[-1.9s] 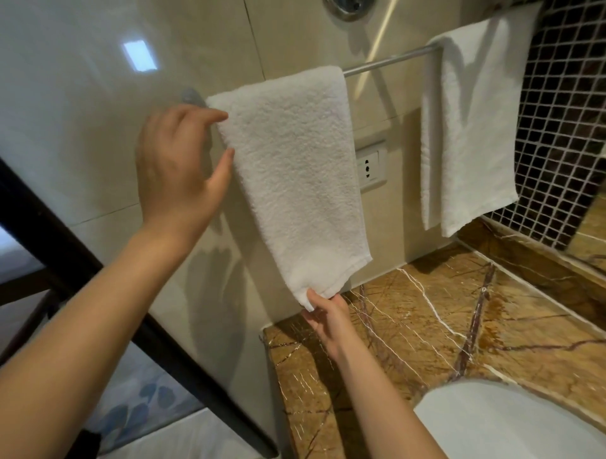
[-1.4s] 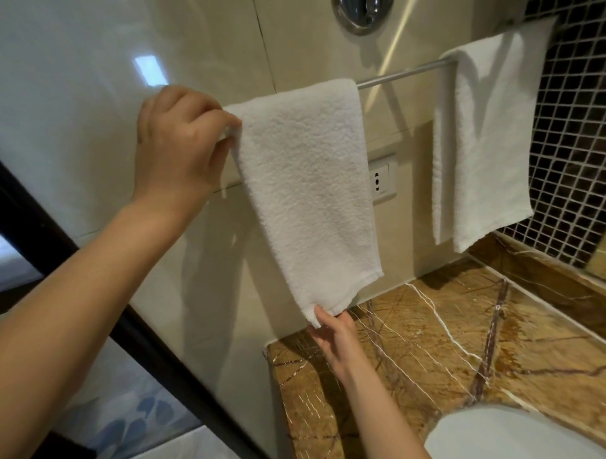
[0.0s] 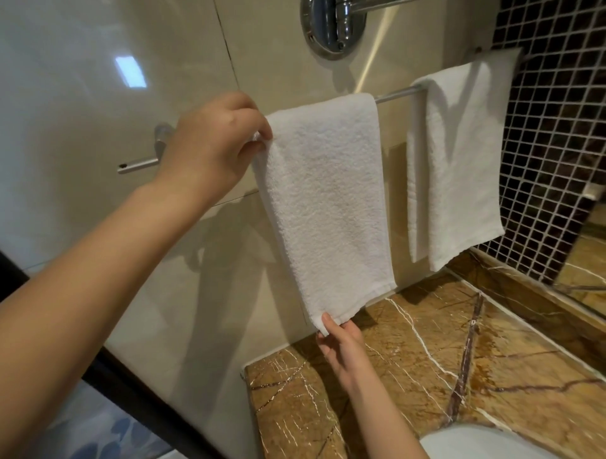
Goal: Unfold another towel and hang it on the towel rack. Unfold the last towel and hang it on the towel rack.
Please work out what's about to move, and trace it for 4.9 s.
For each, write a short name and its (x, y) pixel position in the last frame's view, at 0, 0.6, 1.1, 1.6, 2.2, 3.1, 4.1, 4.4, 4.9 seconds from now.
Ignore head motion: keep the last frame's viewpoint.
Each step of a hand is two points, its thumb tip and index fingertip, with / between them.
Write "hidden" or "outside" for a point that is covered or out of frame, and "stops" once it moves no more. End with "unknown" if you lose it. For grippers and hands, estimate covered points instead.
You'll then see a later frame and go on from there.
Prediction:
white terry hand towel: (329, 208) (366, 195) (379, 190) (379, 189) (393, 179) (393, 179) hidden hidden hidden
left hand: (257, 135)/(264, 130) (303, 119)/(313, 114) (324, 115)/(333, 110) (334, 139)/(336, 109) (432, 219)/(414, 136) unknown
right hand: (320, 319)/(319, 315) (352, 304)/(349, 307) (367, 297)/(363, 298) (417, 273)/(434, 265) (512, 188)/(540, 141) unknown

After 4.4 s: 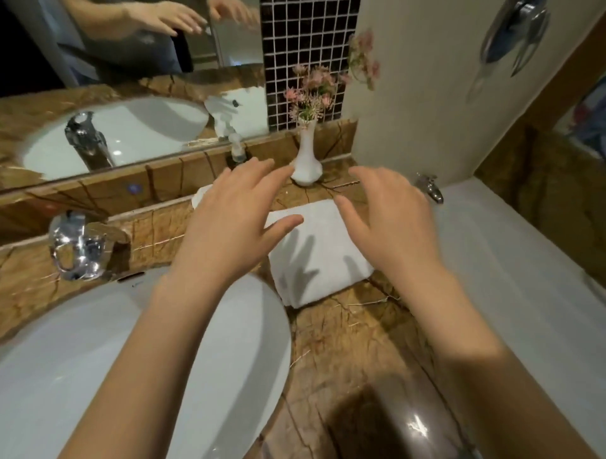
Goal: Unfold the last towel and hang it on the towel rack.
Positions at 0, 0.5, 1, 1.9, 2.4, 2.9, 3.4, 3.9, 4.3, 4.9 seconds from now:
white hand towel with embossed logo: (314, 254) (314, 254) (311, 240) (281, 347) outside outside outside (316, 423) (314, 427) (302, 441)
left hand: (298, 216)/(287, 163) (326, 292)/(313, 245) (306, 285)/(312, 259) (225, 367)/(215, 344) outside/(193, 436) outside outside/(307, 437) (320, 454)/(290, 444) (291, 445)/(285, 442) outside
right hand: (341, 195)/(353, 176) (331, 260)/(337, 243) (331, 290)/(318, 257) (294, 352)/(286, 336) outside/(280, 446) outside (287, 445)/(279, 447) (366, 363)/(375, 334) (317, 434)/(300, 411) (325, 446)/(307, 406)

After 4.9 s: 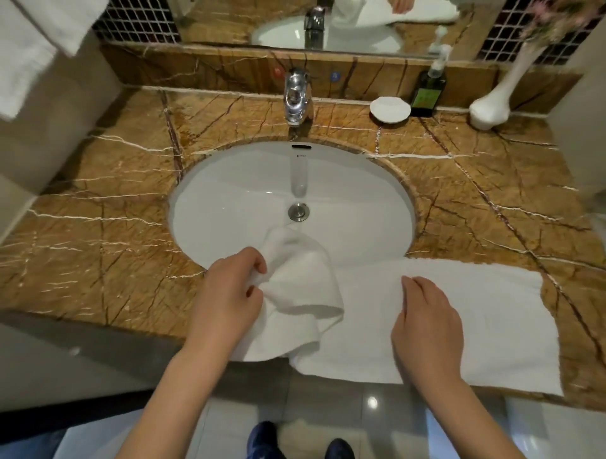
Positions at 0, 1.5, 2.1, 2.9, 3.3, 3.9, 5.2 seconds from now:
white hand towel with embossed logo: (379, 322) (300, 312) (268, 312) (258, 310) (253, 307) (269, 303) (278, 311)
left hand: (245, 292)/(261, 274) (129, 250)/(141, 239) (110, 221)/(106, 228) (116, 247)/(113, 243) (126, 255)/(126, 231) (193, 273)/(204, 245) (363, 315)/(367, 282)
right hand: (413, 317)/(411, 284) (245, 336)/(220, 298) (200, 304)/(190, 292) (196, 311)/(176, 291) (186, 323)/(167, 294) (292, 275)/(306, 263) (391, 299)/(397, 267)

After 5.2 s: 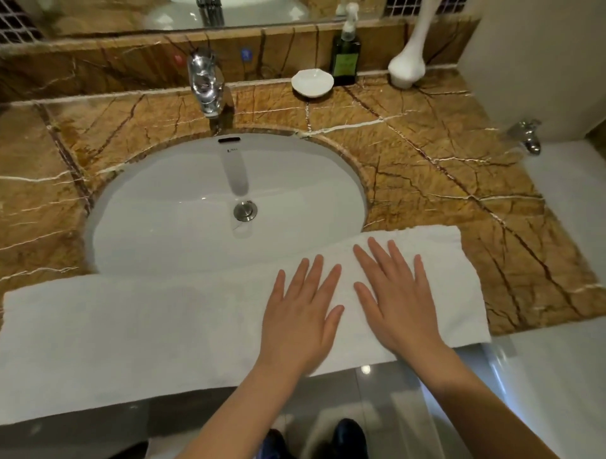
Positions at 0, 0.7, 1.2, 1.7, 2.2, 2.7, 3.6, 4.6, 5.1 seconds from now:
white hand towel with embossed logo: (246, 326) (278, 319) (275, 313) (288, 314) (282, 316) (274, 307) (268, 300) (281, 294) (290, 294)
left hand: (337, 303)/(333, 267) (382, 273)/(380, 248) (363, 228)/(371, 221) (438, 321)/(417, 303) (373, 248)/(376, 249) (350, 224)/(355, 219) (374, 207)/(368, 203) (395, 223)/(390, 220) (439, 278)/(425, 236)
right hand: (361, 278)/(359, 244) (417, 250)/(411, 223) (437, 219)/(422, 212) (436, 298)/(433, 284) (445, 224)/(464, 213) (453, 190)/(455, 196) (432, 188)/(436, 169) (423, 187)/(418, 183) (445, 255)/(427, 224)

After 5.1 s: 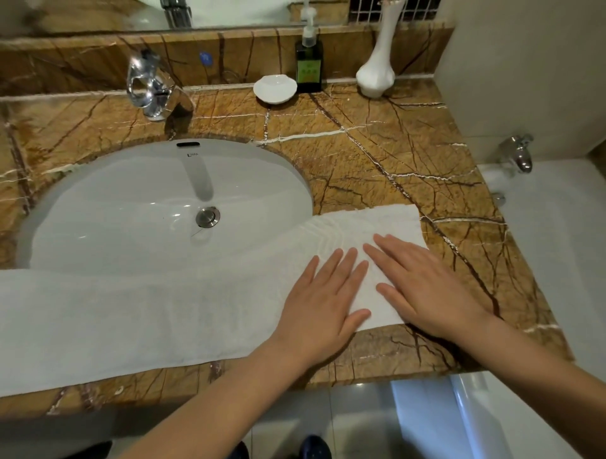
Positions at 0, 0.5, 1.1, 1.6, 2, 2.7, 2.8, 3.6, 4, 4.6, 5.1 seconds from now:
white hand towel with embossed logo: (204, 314) (221, 316) (238, 315) (193, 336) (168, 355) (181, 351) (183, 350) (240, 339) (213, 331) (206, 336) (152, 351)
left hand: (367, 307)/(362, 258) (351, 330)/(358, 282) (141, 306)/(137, 275) (83, 310)/(87, 278) (23, 333)/(21, 293) (58, 328)/(49, 294) (67, 333)/(51, 301) (129, 386)/(83, 415) (121, 382)/(62, 418) (150, 388)/(136, 398) (60, 414)/(51, 415)
right hand: (378, 282)/(369, 246) (390, 327)/(384, 307) (294, 298)/(303, 256) (204, 320)/(214, 278) (184, 338)/(197, 293) (209, 309)/(227, 272) (182, 295)/(194, 268) (180, 296)/(187, 293) (153, 281)/(164, 268) (152, 295)/(157, 290) (112, 292)/(125, 293)

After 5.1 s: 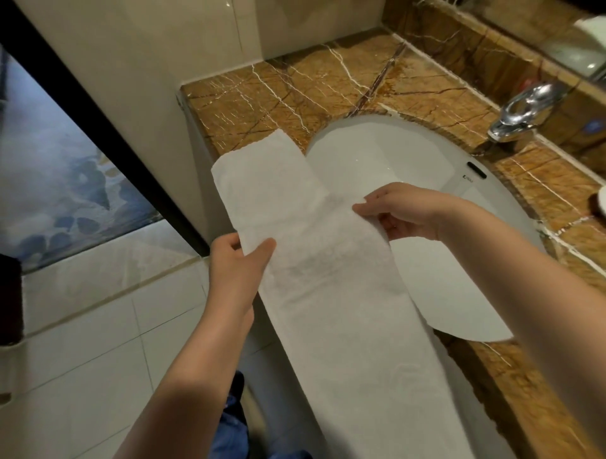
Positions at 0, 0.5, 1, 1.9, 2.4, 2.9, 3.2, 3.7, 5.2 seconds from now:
white hand towel with embossed logo: (327, 265) (332, 236) (314, 109) outside outside outside outside hidden outside
left hand: (271, 235)/(270, 232) (262, 137)/(260, 121) outside unknown
right hand: (349, 210)/(354, 219) (378, 133)/(373, 152) outside outside unknown

